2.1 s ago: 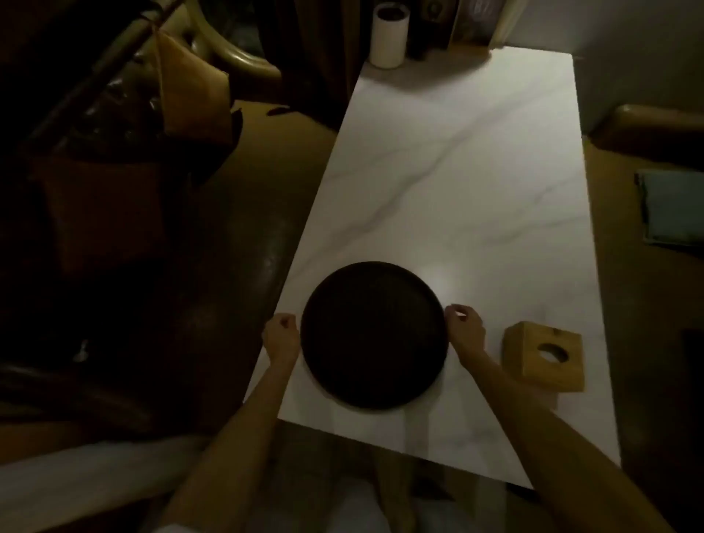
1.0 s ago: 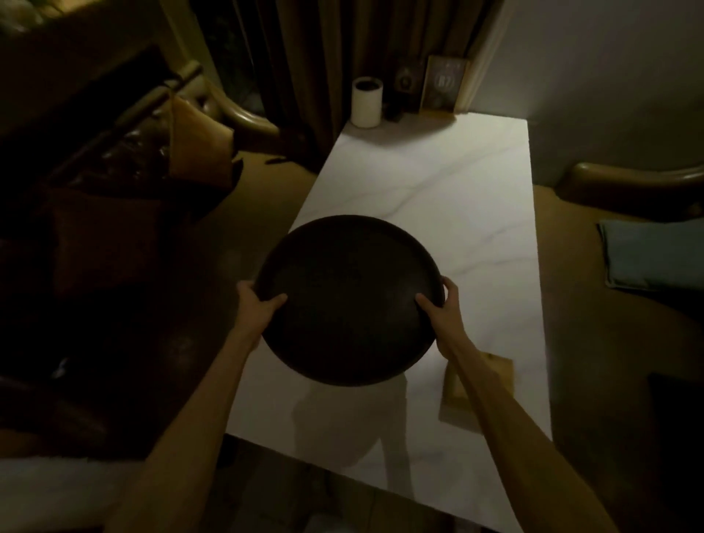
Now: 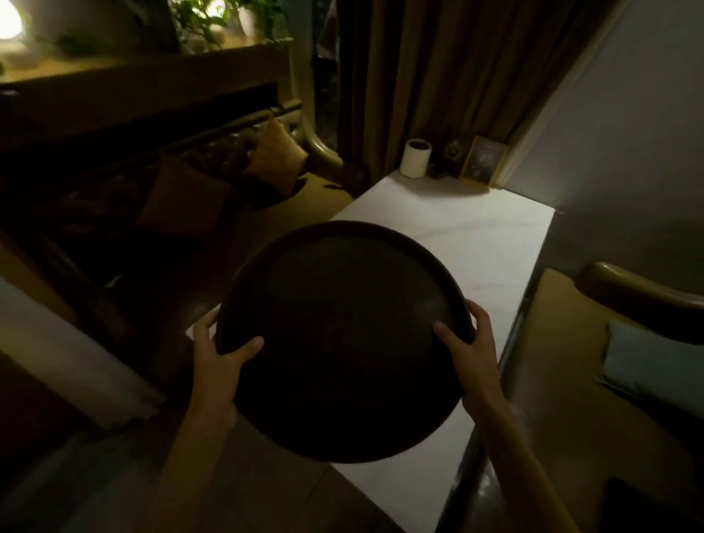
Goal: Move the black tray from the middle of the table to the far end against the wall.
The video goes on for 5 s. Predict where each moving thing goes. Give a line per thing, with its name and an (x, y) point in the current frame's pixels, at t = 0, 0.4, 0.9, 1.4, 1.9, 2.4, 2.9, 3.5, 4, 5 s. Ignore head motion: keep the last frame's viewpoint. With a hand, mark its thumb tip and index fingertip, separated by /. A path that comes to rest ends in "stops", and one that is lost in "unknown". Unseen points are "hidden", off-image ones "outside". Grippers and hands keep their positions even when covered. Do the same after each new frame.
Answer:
round black tray: (344, 341) (387, 285) (385, 284) (353, 306) (381, 258) (421, 211) (457, 190) (465, 199) (457, 215) (455, 223)
left hand: (263, 336)/(223, 305) (321, 281)/(279, 260) (338, 298)/(298, 282) (299, 327)/(261, 316) (352, 262)/(324, 250) (403, 206)/(381, 197) (438, 176)/(422, 163) (441, 185)/(430, 177) (434, 196)/(428, 190) (433, 202)/(424, 194)
right hand: (437, 322)/(461, 295) (464, 261)/(481, 241) (448, 245)/(453, 223) (414, 264)/(422, 241) (432, 225)/(436, 209) (465, 180)/(467, 169) (501, 168)/(506, 163) (498, 185)/(506, 181) (488, 201)/(496, 199) (488, 203)/(497, 201)

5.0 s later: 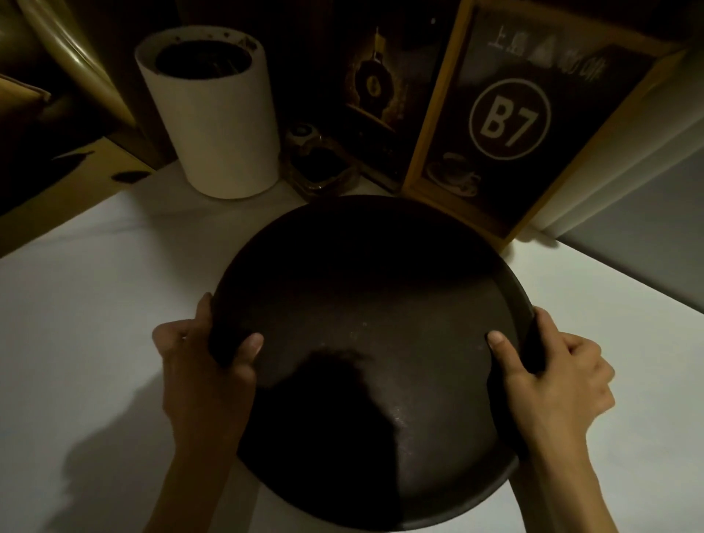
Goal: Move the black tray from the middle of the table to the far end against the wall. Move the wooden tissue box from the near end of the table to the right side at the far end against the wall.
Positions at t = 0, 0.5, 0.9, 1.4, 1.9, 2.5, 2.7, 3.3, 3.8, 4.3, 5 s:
round black tray: (374, 362) (373, 351) (366, 337) (372, 328) (357, 323) stops
left hand: (247, 335)/(210, 297) (246, 332)/(210, 288) (308, 423)/(291, 370) (299, 417)/(284, 368) outside unknown
right hand: (497, 330)/(537, 311) (496, 321)/(535, 302) (459, 438)/(460, 377) (474, 435)/(474, 381) outside unknown

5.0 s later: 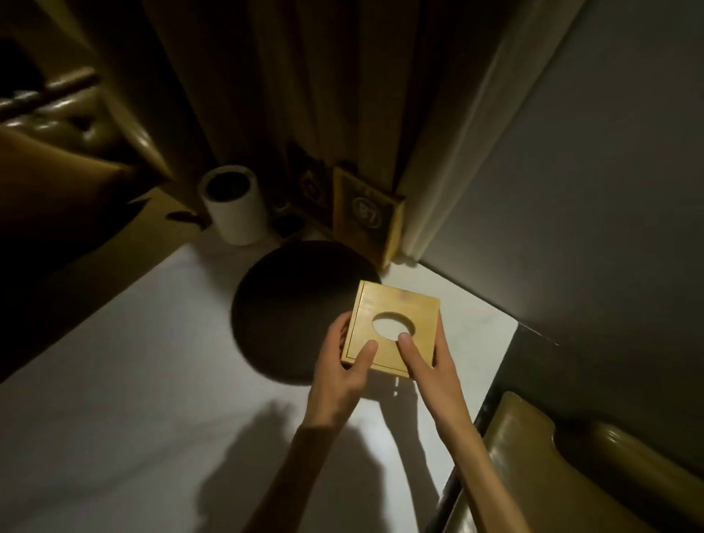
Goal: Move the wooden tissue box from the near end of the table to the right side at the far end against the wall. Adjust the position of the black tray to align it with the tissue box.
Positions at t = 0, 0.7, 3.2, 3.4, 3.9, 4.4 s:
wooden tissue box: (392, 329) (455, 326) (462, 304) (464, 297) (462, 297) (463, 306)
left hand: (377, 345)/(357, 312) (443, 328)/(444, 309) unknown
right hand: (403, 333)/(428, 303) (440, 359)/(476, 322) (456, 328)/(483, 278) (472, 327)/(483, 281) (455, 312)/(441, 280) (376, 346)/(366, 324)

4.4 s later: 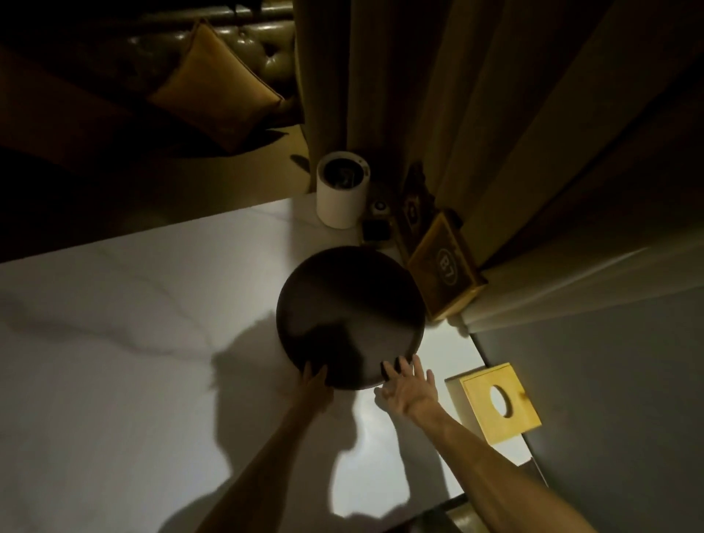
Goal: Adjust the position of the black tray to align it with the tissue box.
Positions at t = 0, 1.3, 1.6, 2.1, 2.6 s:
round black tray: (350, 318) (355, 333) (355, 336) (352, 329) (351, 325)
left hand: (331, 383)/(321, 357) (338, 361)/(322, 316) (339, 372)/(324, 325) (326, 374)/(289, 346) (310, 370)/(291, 335)
right hand: (382, 389)/(387, 362) (357, 240)/(380, 216) (353, 240)/(381, 215) (408, 358)/(416, 352) (396, 379)/(407, 348)

